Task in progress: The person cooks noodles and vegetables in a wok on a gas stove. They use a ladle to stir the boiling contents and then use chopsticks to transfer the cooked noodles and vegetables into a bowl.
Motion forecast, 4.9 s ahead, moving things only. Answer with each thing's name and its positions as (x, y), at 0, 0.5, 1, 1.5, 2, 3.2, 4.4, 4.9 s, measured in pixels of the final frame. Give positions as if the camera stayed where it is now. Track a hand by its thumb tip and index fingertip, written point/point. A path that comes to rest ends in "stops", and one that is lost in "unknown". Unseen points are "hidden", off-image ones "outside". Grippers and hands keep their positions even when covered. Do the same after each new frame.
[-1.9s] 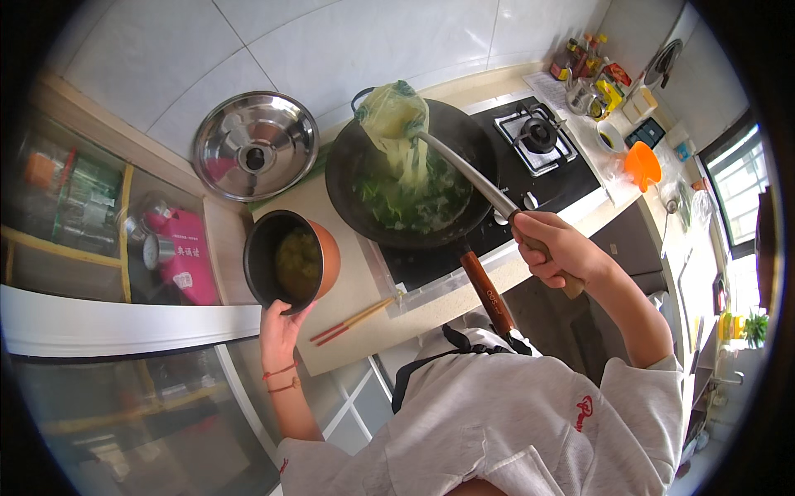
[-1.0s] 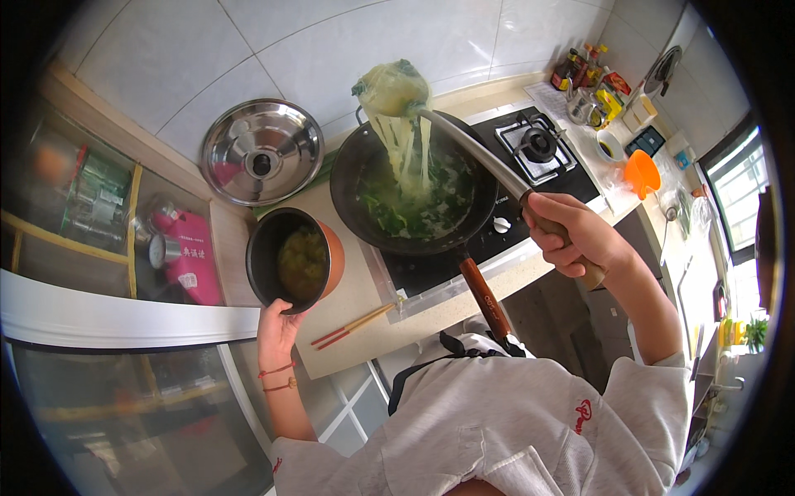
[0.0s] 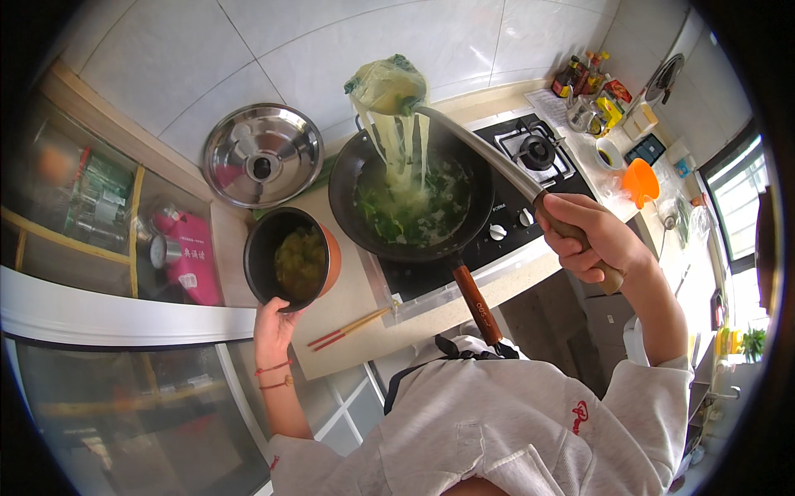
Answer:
metal spatula with wooden handle: (494, 157) (506, 114) (502, 180) (508, 199) (484, 206) (467, 219) (465, 139) (450, 88)
orange pot with dark interior: (291, 259) (293, 255) (299, 265) (312, 265) (316, 258) stops
pair of red and wood chopsticks: (349, 327) (349, 327) (349, 327) (349, 327) (349, 327) (369, 298) (557, 69) (505, 25)
bunch of translucent noodles with greens: (395, 122) (390, 84) (405, 148) (393, 191) stops
left hand: (283, 301)/(290, 285) (284, 296)/(293, 284) (292, 304)/(297, 289) (313, 298)/(315, 287) (314, 289)/(310, 285) (286, 272)/(331, 308) (493, 307)/(483, 295) (496, 306)/(486, 297)
right hand: (546, 191)/(554, 226) (573, 154)/(578, 198) (558, 209)/(566, 241) (533, 210)/(542, 228) (511, 215)/(510, 230) (449, 369)/(427, 269) (521, 118)/(521, 100) (513, 44)/(511, 18)

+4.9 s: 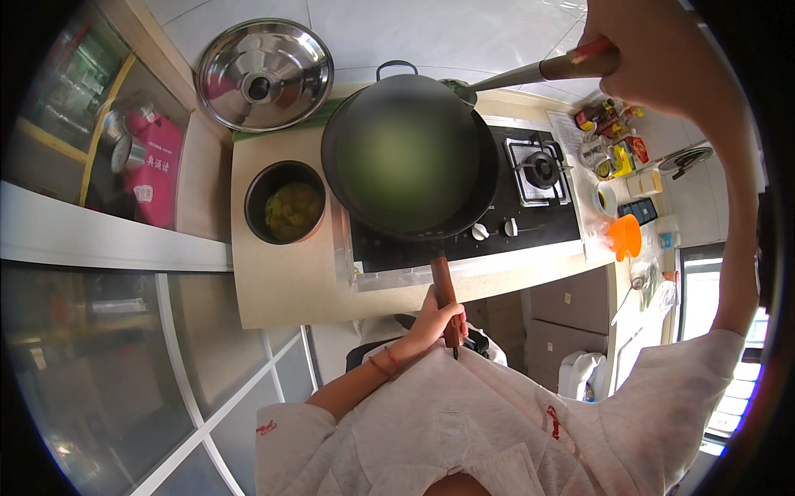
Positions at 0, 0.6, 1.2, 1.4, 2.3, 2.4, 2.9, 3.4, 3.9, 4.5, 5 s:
metal spatula with wooden handle: (515, 77) (514, 126) (493, 177) stops
pair of red and wood chopsticks: (596, 48) (563, 111) (561, 161) (507, 127) (410, 177) (408, 173) (419, 146) (415, 166) (395, 154) (404, 109) (440, 103)
bunch of translucent noodles with greens: (393, 156) (393, 156) (393, 156) (393, 156) (393, 156) (393, 156) (393, 156) (384, 176) (358, 179) (356, 120) (381, 116)
left hand: (461, 306)/(452, 293) (454, 305)/(451, 291) (347, 321)/(356, 326) (333, 295)/(330, 293) (343, 280)/(336, 272) (342, 280)/(336, 272) (242, 248)/(242, 247) (255, 226)/(252, 227) (248, 227)/(248, 228) (253, 226)/(254, 225) (253, 224)/(260, 226)
right hand: (600, 69)/(607, 46) (550, 136)/(556, 137) (558, 154)/(563, 166) (519, 100)/(512, 118) (408, 168)/(420, 173) (410, 166)/(424, 172) (417, 130)/(429, 147) (428, 129)/(427, 149) (423, 123)/(417, 141) (463, 98)/(446, 109) (491, 102)/(480, 110)

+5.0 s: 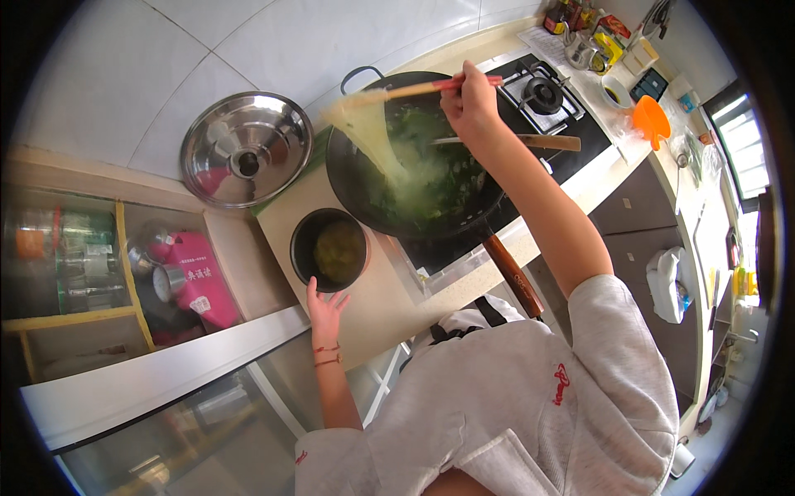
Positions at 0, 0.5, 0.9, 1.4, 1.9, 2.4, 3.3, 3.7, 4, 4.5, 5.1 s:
pair of red and wood chopsticks: (416, 89) (391, 26) (383, 25) (373, 25) (366, 134) (297, 255) (360, 257) (326, 257) (285, 294) (352, 283) (362, 294)
bunch of translucent noodles with greens: (369, 134) (344, 83) (320, 33) (337, 72) (344, 164) (325, 258) (386, 171) stops
left hand: (311, 279)/(318, 275) (307, 277)/(314, 272) (304, 277)/(316, 272) (310, 294)/(315, 284) (345, 305)/(336, 294) (334, 324)/(333, 313) (345, 309)/(345, 305) (347, 306)/(348, 304) (348, 304)/(347, 303) (325, 298)/(319, 288) (305, 254)/(308, 254)
right hand: (462, 63)/(456, 77) (456, 4)/(447, 14) outside outside/(441, 5) (401, 70)/(397, 103) (278, 248)/(294, 242) (363, 264)/(372, 267) (333, 274)/(343, 272) (313, 362)/(317, 321) (345, 279)/(362, 288) (368, 287)/(385, 300)

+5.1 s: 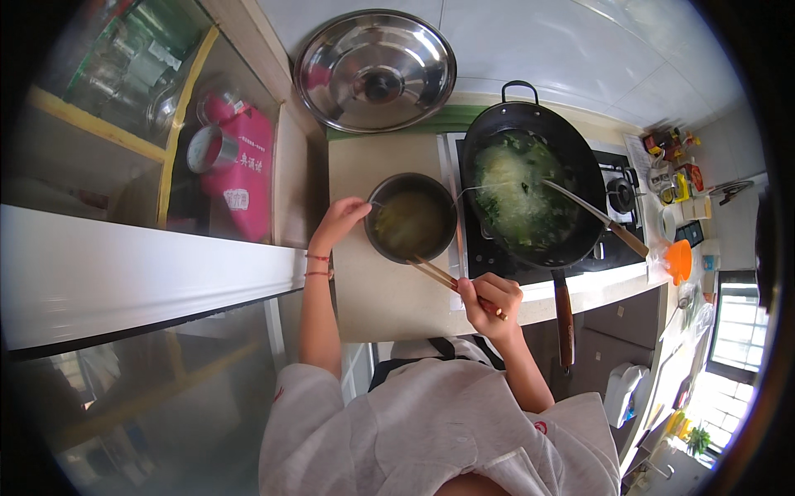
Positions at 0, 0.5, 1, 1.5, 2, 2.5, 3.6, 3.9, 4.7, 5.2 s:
pair of red and wood chopsticks: (450, 281) (459, 276) (481, 267) (479, 240) (493, 211) (442, 261) (529, 185) (539, 176) (525, 184) (542, 205)
bunch of translucent noodles with greens: (507, 184) (507, 184) (507, 184) (507, 184) (507, 184) (507, 184) (507, 184) (495, 178) (478, 191) (515, 204)
left hand: (369, 208)/(367, 209) (367, 204)/(360, 200) (366, 205)/(360, 190) (352, 259)/(350, 254) (359, 272)/(353, 266) (365, 274)/(361, 268) (368, 275)/(363, 267) (373, 276)/(366, 268) stops
right hand: (461, 277)/(470, 297) (470, 270)/(481, 291) (495, 267)/(495, 278) (483, 250)/(482, 261) (479, 264)/(498, 252) (443, 330)/(457, 306) (534, 181)/(545, 189) (563, 150)/(549, 170) (561, 156)/(553, 169) (554, 194)/(555, 201)

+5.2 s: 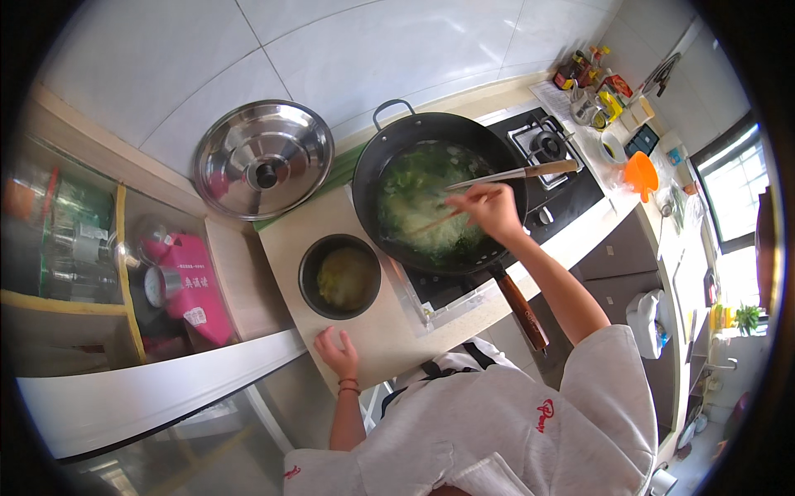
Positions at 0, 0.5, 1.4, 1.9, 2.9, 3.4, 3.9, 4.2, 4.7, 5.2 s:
pair of red and wood chopsticks: (450, 211) (454, 174) (427, 192) (419, 176) hidden hidden hidden hidden hidden hidden
bunch of translucent noodles with greens: (422, 223) (422, 223) (406, 236) (375, 205) (395, 68) (388, 64) (394, 65) (400, 50) (388, 62) (389, 60)
right hand: (456, 195)/(462, 200) (445, 170)/(468, 180) (431, 160)/(431, 171) (446, 144)/(442, 158) (514, 8)/(517, 11) (520, 11)/(520, 11) outside outside outside outside

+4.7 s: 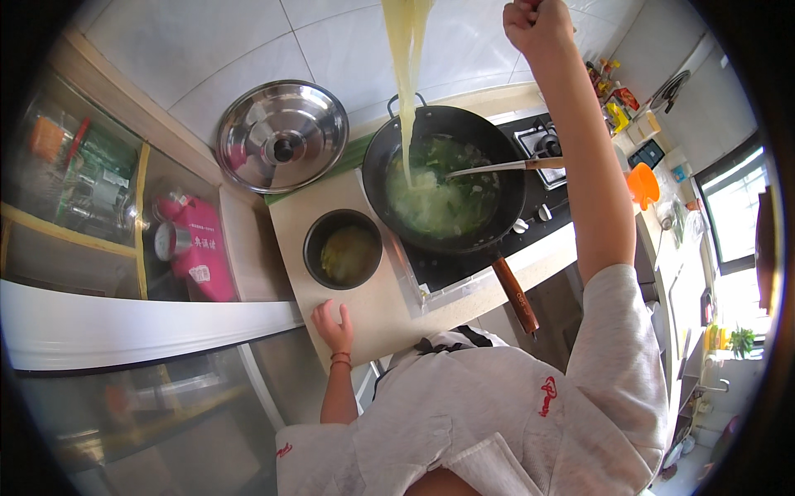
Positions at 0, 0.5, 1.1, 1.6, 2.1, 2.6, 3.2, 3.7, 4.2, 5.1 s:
pair of red and wood chopsticks: hidden hidden hidden hidden hidden outside outside outside (340, 151) (382, 236)
bunch of translucent noodles with greens: (406, 52) (407, 50) (408, 44) (436, 25) outside outside (323, 12) (291, 46) (294, 212) (326, 255)
left hand: (342, 307)/(332, 302) (342, 306)/(332, 302) (342, 306)/(332, 302) (345, 305)/(333, 300) (324, 284)/(316, 275) (320, 270)/(316, 262) (314, 271)/(310, 261) (306, 281)/(306, 270) (318, 300)/(311, 290) (335, 304)/(328, 297)
right hand: (534, 2)/outside outside outside outside outside outside outside outside (370, 88)/(370, 108) (394, 218)/(409, 237)

